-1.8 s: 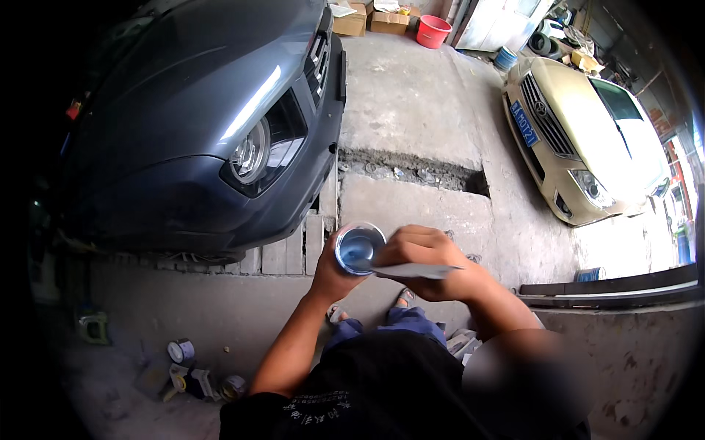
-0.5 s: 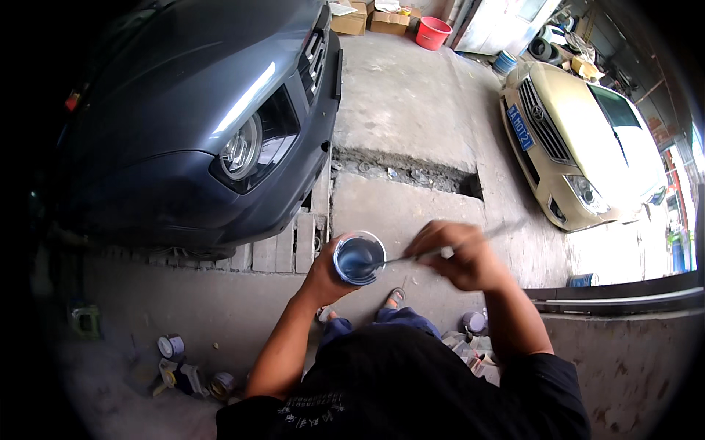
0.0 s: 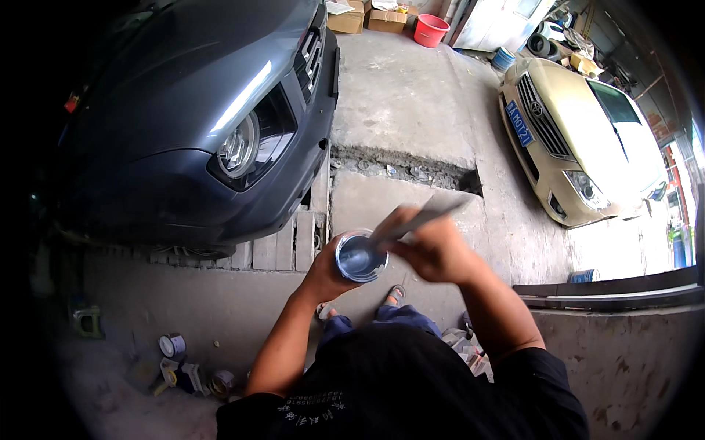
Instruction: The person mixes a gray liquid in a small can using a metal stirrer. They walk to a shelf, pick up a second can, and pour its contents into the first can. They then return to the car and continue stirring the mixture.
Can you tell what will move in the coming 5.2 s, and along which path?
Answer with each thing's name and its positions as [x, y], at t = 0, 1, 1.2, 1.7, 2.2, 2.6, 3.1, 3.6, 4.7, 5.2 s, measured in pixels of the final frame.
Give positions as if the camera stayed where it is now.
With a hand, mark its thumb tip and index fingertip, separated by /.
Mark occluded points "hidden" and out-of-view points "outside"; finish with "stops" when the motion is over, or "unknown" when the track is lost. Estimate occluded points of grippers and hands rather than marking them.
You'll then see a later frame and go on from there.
flat metal stirrer: [413, 222] [397, 279] [445, 195] [445, 257] [430, 214] [449, 202] [434, 262] [407, 197] [347, 251] [399, 129]
right hand: [388, 249]/[388, 241] [389, 273]/[384, 264] [424, 217]/[430, 211] [421, 263]/[423, 263] [399, 243]/[398, 234] [438, 216]/[439, 209] [409, 268]/[405, 262] [389, 235]/[394, 225] [369, 263]/[369, 249] [389, 165]/[394, 160]

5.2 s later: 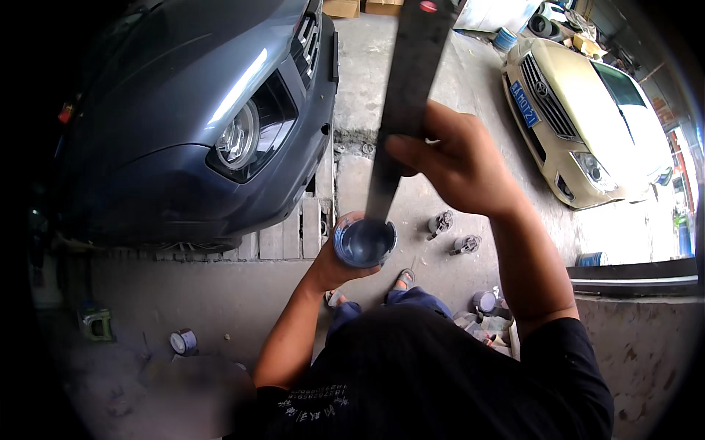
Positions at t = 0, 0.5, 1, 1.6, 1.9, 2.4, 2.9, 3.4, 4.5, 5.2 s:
small can of gray paint: [365, 242] [354, 237] [357, 236] [346, 241] [340, 244] [338, 250] [338, 248] [332, 245] [339, 248] [341, 251]
flat metal stirrer: [404, 110] [391, 192] [449, 153] [454, 205] [435, 172] [420, 200] [410, 193] [417, 180] [431, 201] [411, 214]
left hand: [378, 272]/[364, 217] [373, 264]/[355, 210] [367, 265]/[349, 209] [362, 263]/[340, 215] [363, 262]/[329, 216] [361, 265]/[325, 223] [358, 264]/[323, 221] [355, 262]/[318, 219] [360, 266]/[324, 222] [362, 272]/[326, 224]
right hand: [395, 150]/[400, 143] [379, 232]/[375, 214] [421, 180]/[418, 179] [442, 215]/[440, 208] [444, 166]/[440, 166] [468, 172]/[466, 182] [446, 165]/[442, 171] [453, 163]/[449, 159] [474, 185]/[472, 179] [447, 192]/[445, 187]

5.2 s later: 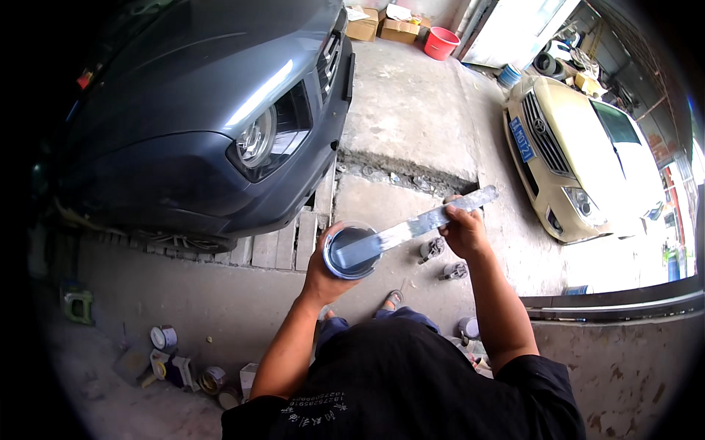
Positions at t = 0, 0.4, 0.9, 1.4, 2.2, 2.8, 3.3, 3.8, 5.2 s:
small can of gray paint: [351, 251] [351, 252] [349, 249] [356, 244] [353, 245] [367, 248] [356, 248] [310, 259] [200, 211]
flat metal stirrer: [416, 225] [419, 224] [436, 217] [444, 223] [460, 216] [478, 235] [416, 230] [376, 227] [219, 146]
left hand: [368, 273]/[341, 224] [367, 276]/[340, 226] [366, 270]/[340, 223] [374, 269]/[349, 219] [369, 268]/[344, 219] [374, 272]/[357, 221] [368, 273]/[351, 224] [324, 279]/[300, 232] [209, 228]/[194, 189]
right hand: [451, 208]/[448, 203] [456, 208]/[454, 202] [475, 211]/[474, 201] [486, 218]/[478, 206] [499, 216]/[497, 207] [451, 249]/[444, 239] [387, 254]/[381, 246] [352, 243]/[348, 236] [208, 155]/[214, 156]

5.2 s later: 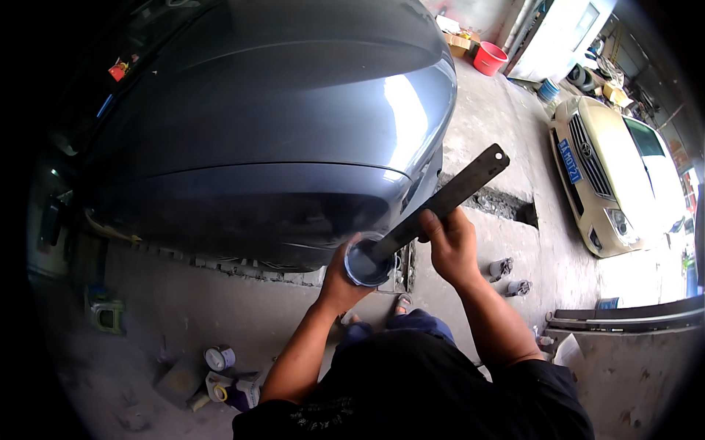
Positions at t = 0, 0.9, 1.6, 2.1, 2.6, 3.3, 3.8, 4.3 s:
small can of gray paint: [368, 261] [350, 226] [349, 225] [381, 239] [496, 241] [555, 205] [574, 190] [558, 141]
flat metal stirrer: [441, 203] [415, 200] [416, 203] [468, 220] [584, 220] [588, 171] [621, 157] [555, 99]
left hand: [380, 280]/[358, 235] [370, 240]/[337, 210] [369, 238]/[335, 207] [395, 258]/[367, 217] [502, 263]/[495, 221] [558, 221]/[561, 199] [576, 209]/[583, 193] [560, 153]/[560, 135]
right hand: [427, 212]/[426, 211] [454, 190]/[453, 196] [455, 194]/[453, 200] [493, 214]/[488, 212] [560, 226]/[561, 220] [585, 183]/[591, 176] [620, 178]/[623, 178] [640, 120]/[639, 123]

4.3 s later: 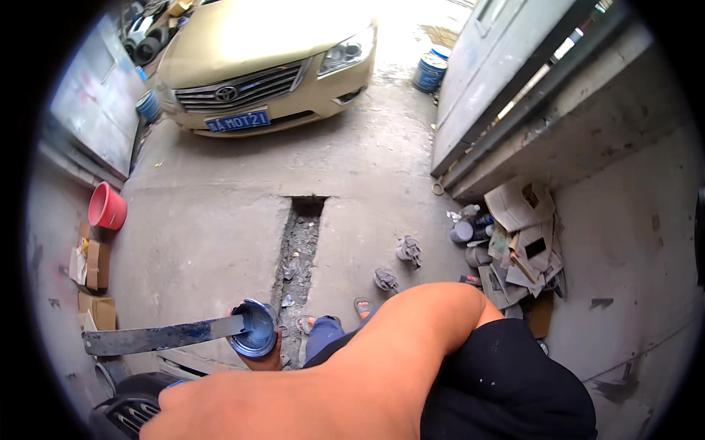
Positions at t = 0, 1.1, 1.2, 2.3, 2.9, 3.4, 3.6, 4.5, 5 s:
small can of gray paint: [253, 329] [96, 304] [95, 306] [67, 363] hidden hidden hidden hidden hidden
flat metal stirrer: [167, 337] [82, 348] [82, 350] hidden hidden hidden hidden hidden hidden
left hand: [278, 329]/[235, 314] [103, 293]/[91, 310] [101, 295]/[90, 312] unknown

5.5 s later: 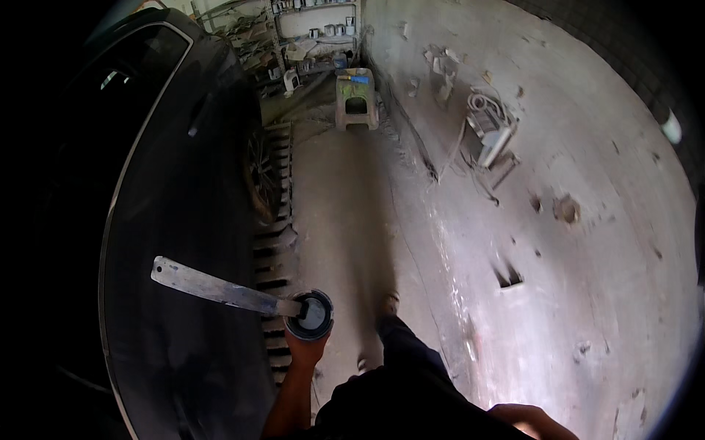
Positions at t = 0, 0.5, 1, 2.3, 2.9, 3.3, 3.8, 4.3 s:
small can of gray paint: [308, 315] [281, 170] [271, 95] [262, 50] [258, 47] [257, 41] [259, 44] [264, 42]
flat metal stirrer: [225, 291] [221, 160] [235, 89] [239, 47] [237, 44] [238, 40] [241, 40] [248, 35]
left hand: [317, 324]/[294, 302] [297, 175]/[268, 163] [275, 91]/[270, 94] [268, 46]/[261, 51] [264, 48]/[253, 46] [261, 41]/[253, 41] [264, 44]/[255, 43] [269, 43]/[259, 42]
right hand: [482, 430]/[478, 426] [440, 218]/[434, 227] [364, 116]/[370, 119] [344, 91]/[346, 92] [321, 46]/[324, 48] [316, 52]/[318, 53] [318, 46]/[319, 46] [308, 33]/[312, 30]

